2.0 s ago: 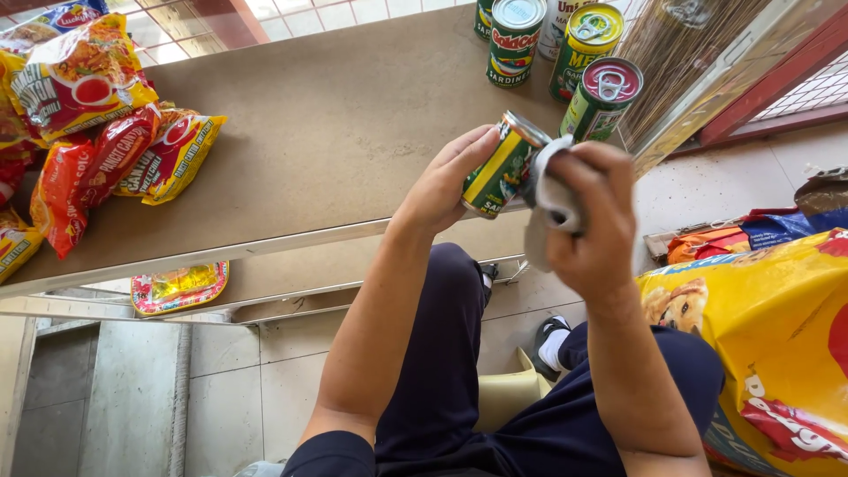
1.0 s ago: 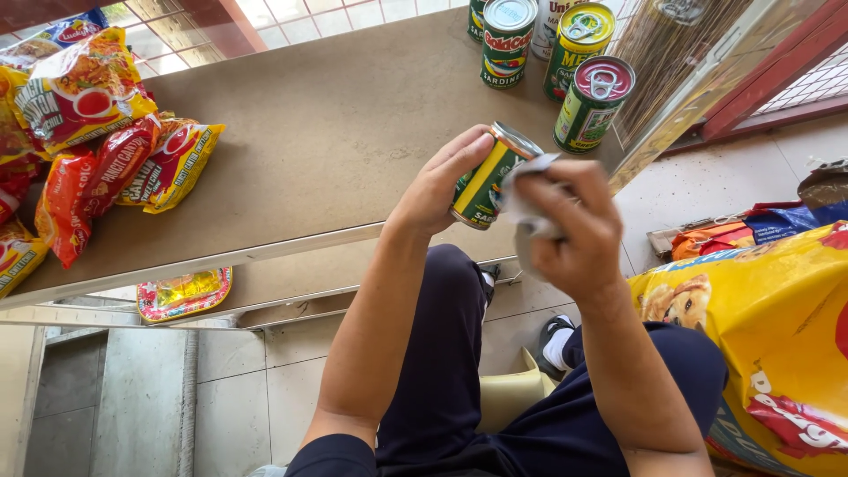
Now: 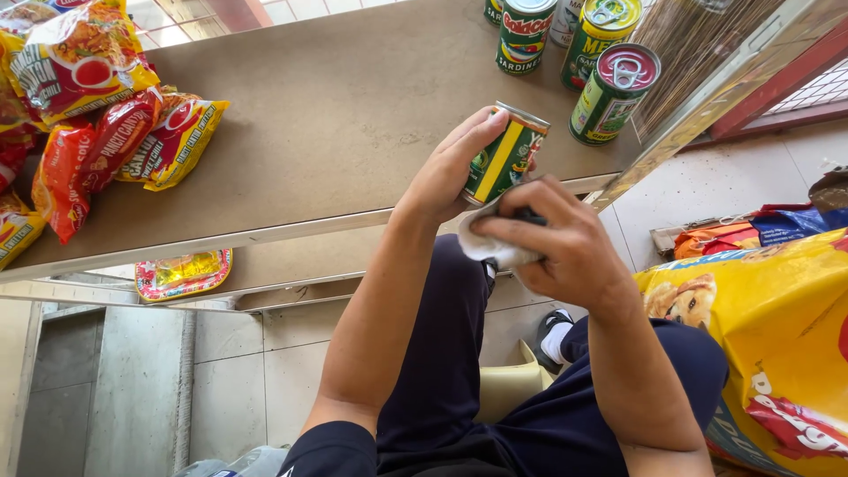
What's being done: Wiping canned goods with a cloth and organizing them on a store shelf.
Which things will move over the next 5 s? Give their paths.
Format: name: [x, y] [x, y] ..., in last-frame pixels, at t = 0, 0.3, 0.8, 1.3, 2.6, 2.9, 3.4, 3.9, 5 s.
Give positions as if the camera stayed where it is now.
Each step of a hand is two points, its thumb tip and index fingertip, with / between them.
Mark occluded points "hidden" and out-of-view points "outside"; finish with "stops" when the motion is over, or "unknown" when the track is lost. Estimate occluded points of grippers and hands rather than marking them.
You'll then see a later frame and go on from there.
green Young's Town sardine can: [504, 156] [507, 166] [503, 169] [500, 164] [495, 143] [496, 145] [493, 145] [490, 137] [485, 153]
gray and white cloth: [490, 233] [544, 209] [544, 182] [519, 235] [504, 202] [507, 218] [558, 176] [548, 198] [531, 168]
left hand: [501, 120]/[520, 118] [501, 129]/[523, 119] [505, 134]/[527, 125] [492, 129]/[518, 118] [482, 118]/[510, 116] [487, 119]/[509, 112] [476, 110]/[513, 116] [471, 97]/[502, 108] [483, 96]/[520, 124]
right hand: [506, 229]/[487, 221] [548, 188]/[531, 171] [544, 191]/[528, 171] [526, 219]/[492, 215] [521, 229]/[496, 192] [521, 240]/[500, 206] [558, 188]/[565, 142] [540, 213]/[566, 176] [535, 199]/[520, 154]

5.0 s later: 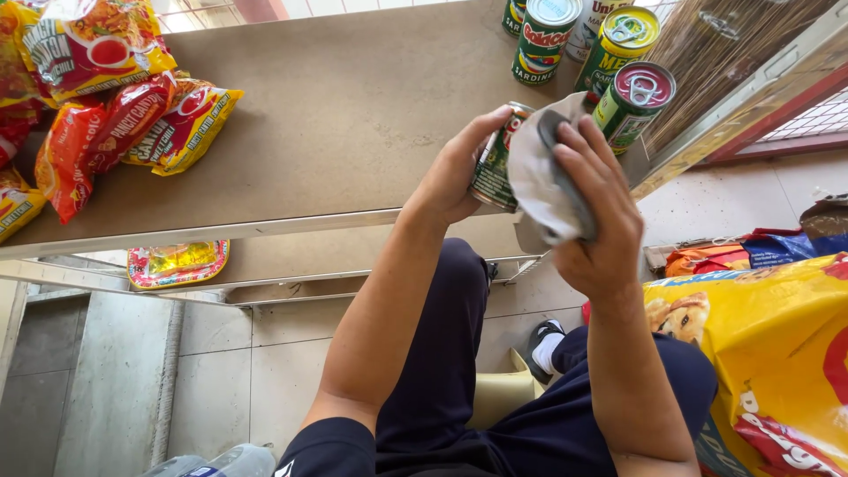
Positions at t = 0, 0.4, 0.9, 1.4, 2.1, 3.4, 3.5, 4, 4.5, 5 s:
green Young's Town sardine can: [501, 159] [513, 155] [510, 151] [501, 144] [502, 155] [505, 163] [509, 144] [517, 155] [518, 144] [515, 156]
gray and white cloth: [549, 176] [575, 195] [554, 181] [516, 184] [529, 189] [549, 185] [504, 219] [539, 237] [519, 222] [602, 167]
left hand: [503, 102]/[537, 132] [508, 109]/[540, 132] [500, 115]/[522, 115] [505, 105]/[528, 115] [495, 117]/[529, 137] [503, 128]/[530, 130] [498, 123]/[526, 127] [506, 128]/[521, 117] [494, 112]/[526, 129] [510, 131]/[528, 129]
right hand: [551, 207]/[539, 162] [556, 215]/[578, 151] [542, 204]/[549, 176] [506, 217]/[507, 161] [520, 213]/[514, 160] [534, 214]/[536, 157] [506, 247]/[496, 200] [534, 234]/[524, 198] [507, 234]/[503, 201] [609, 177]/[615, 152]

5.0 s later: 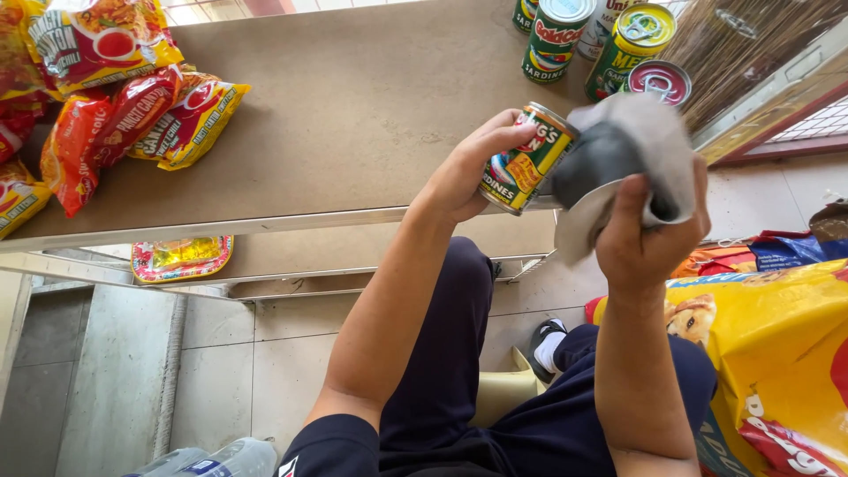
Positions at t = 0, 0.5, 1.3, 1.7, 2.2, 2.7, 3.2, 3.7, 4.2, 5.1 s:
green Young's Town sardine can: [527, 158] [521, 165] [525, 141] [521, 152] [516, 120] [522, 135] [522, 123] [528, 148] [512, 136] [517, 161]
gray and white cloth: [617, 170] [545, 211] [506, 226] [530, 236] [519, 180] [525, 195] [527, 178] [540, 220] [524, 186] [604, 199]
left hand: [524, 132]/[542, 131] [516, 118]/[534, 123] [500, 105]/[525, 124] [507, 115]/[535, 123] [493, 116]/[534, 133] [505, 123]/[528, 109] [500, 118]/[535, 131] [502, 116]/[541, 132] [493, 102]/[527, 119] [517, 123]/[519, 124]
right hand: [624, 179]/[630, 155] [532, 219]/[532, 184] [498, 250]/[491, 217] [521, 234]/[517, 210] [515, 234]/[512, 190] [524, 213]/[522, 182] [518, 230]/[514, 197] [541, 230]/[529, 202] [516, 229]/[505, 196] [678, 180]/[642, 184]

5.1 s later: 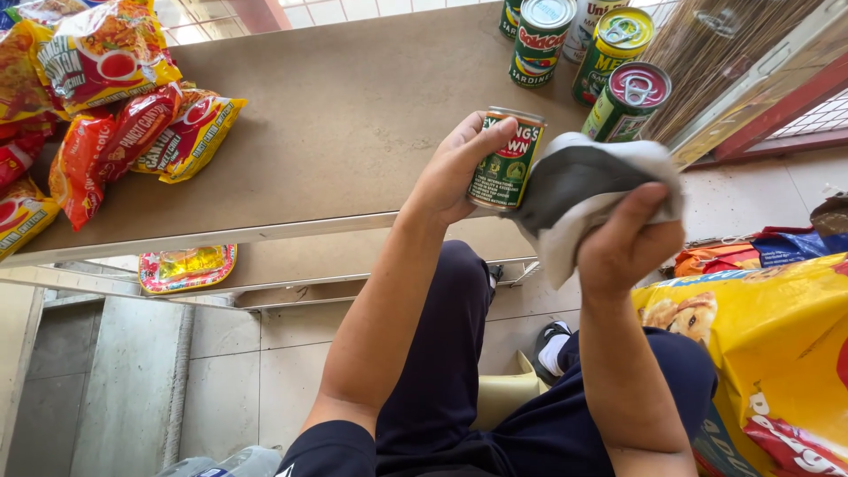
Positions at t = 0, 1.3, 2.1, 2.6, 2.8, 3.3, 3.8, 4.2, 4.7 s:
green Young's Town sardine can: [506, 159] [492, 149] [506, 160] [515, 175] [531, 177] [537, 176] [524, 150] [512, 148] [505, 153]
gray and white cloth: [592, 195] [528, 178] [605, 157] [555, 186] [574, 190] [583, 207] [542, 186] [543, 190] [538, 180]
left hand: [504, 121]/[507, 123] [478, 105]/[509, 122] [525, 186]/[523, 104] [548, 228]/[561, 136] [544, 233]/[561, 149] [547, 232]/[563, 144] [504, 131]/[522, 133] [505, 113]/[517, 125] [521, 123]/[524, 119]
right hand: [664, 174]/[629, 179] [517, 215]/[514, 154] [632, 173]/[598, 166] [541, 218]/[538, 169] [560, 223]/[544, 176] [584, 219]/[554, 185] [524, 269]/[536, 169] [530, 188]/[547, 156] [496, 195]/[552, 145]

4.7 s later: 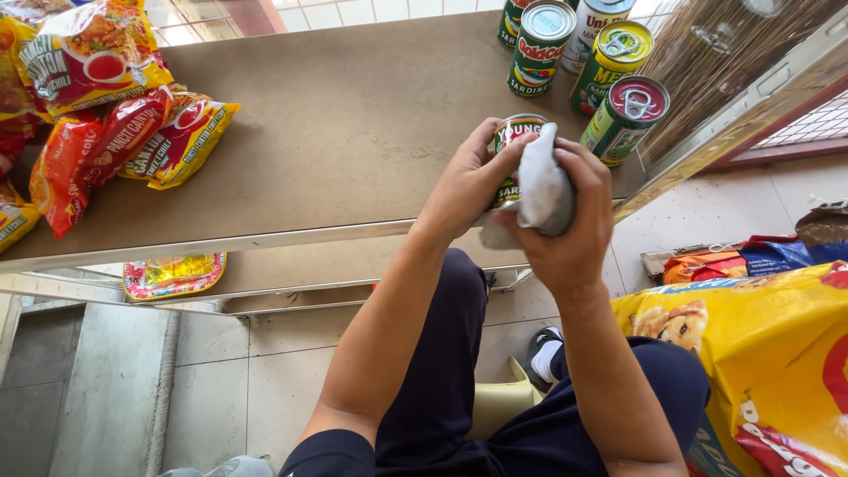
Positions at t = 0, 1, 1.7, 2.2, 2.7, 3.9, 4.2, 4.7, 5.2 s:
green Young's Town sardine can: [513, 162] [559, 89] [564, 80] [563, 73] [559, 68] stops
gray and white cloth: [541, 188] [764, 223] [760, 220] [765, 220] [769, 210] [665, 247] [659, 244] [658, 242] [757, 201]
light green 555 sardine can: hidden hidden hidden hidden outside outside outside [522, 125] [520, 152]
left hand: [524, 132]/[526, 128] [560, 116]/[543, 52] [563, 107]/[554, 47] [562, 101]/[546, 47] [556, 82]/[518, 18] unknown
right hand: [499, 201]/[555, 155] [760, 216]/[798, 180] [761, 212]/[798, 177] [768, 211]/[806, 176] [776, 197]/[807, 167] [652, 226]/[657, 243] [643, 219]/[648, 232] [639, 222]/[647, 226] [775, 172]/[754, 166]

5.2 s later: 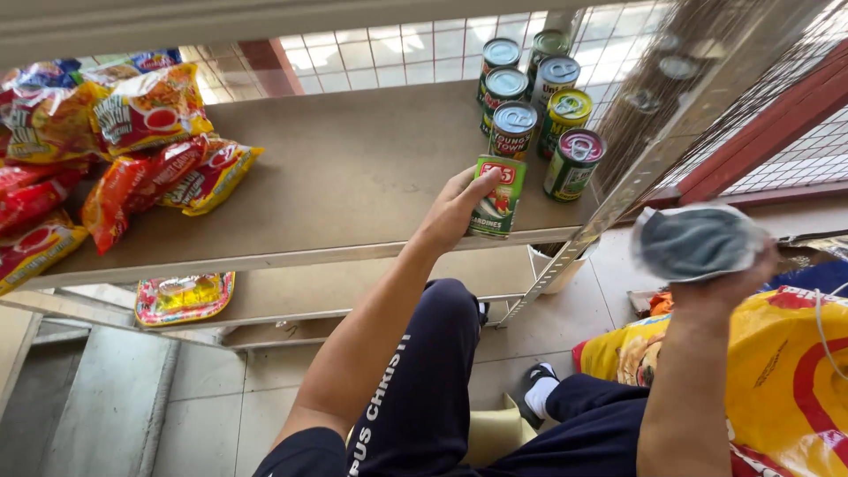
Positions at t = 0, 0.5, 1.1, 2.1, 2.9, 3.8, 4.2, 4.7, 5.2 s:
gray and white cloth: [694, 242] [480, 230] [464, 258] [448, 277] [453, 262] [468, 285] [462, 274] [539, 279] [433, 282]
light green 555 sardine can: [494, 196] [507, 179] [494, 200] [503, 204] [489, 194] [492, 210] [485, 211] [478, 221] [485, 206]
left hand: [494, 174]/[504, 178] [476, 173]/[504, 191] [470, 190]/[498, 180] [484, 182]/[507, 194] [480, 186]/[498, 173] [481, 200]/[499, 202] [481, 191]/[490, 190] [480, 186]/[495, 188] [470, 181]/[482, 197]
right hand: [704, 218]/[690, 213] [473, 283]/[489, 244] [488, 264]/[475, 238] [468, 285]/[455, 253] [473, 282]/[476, 231] [462, 287]/[465, 248] [463, 268]/[468, 239] [525, 269]/[544, 244] [456, 306]/[443, 248]

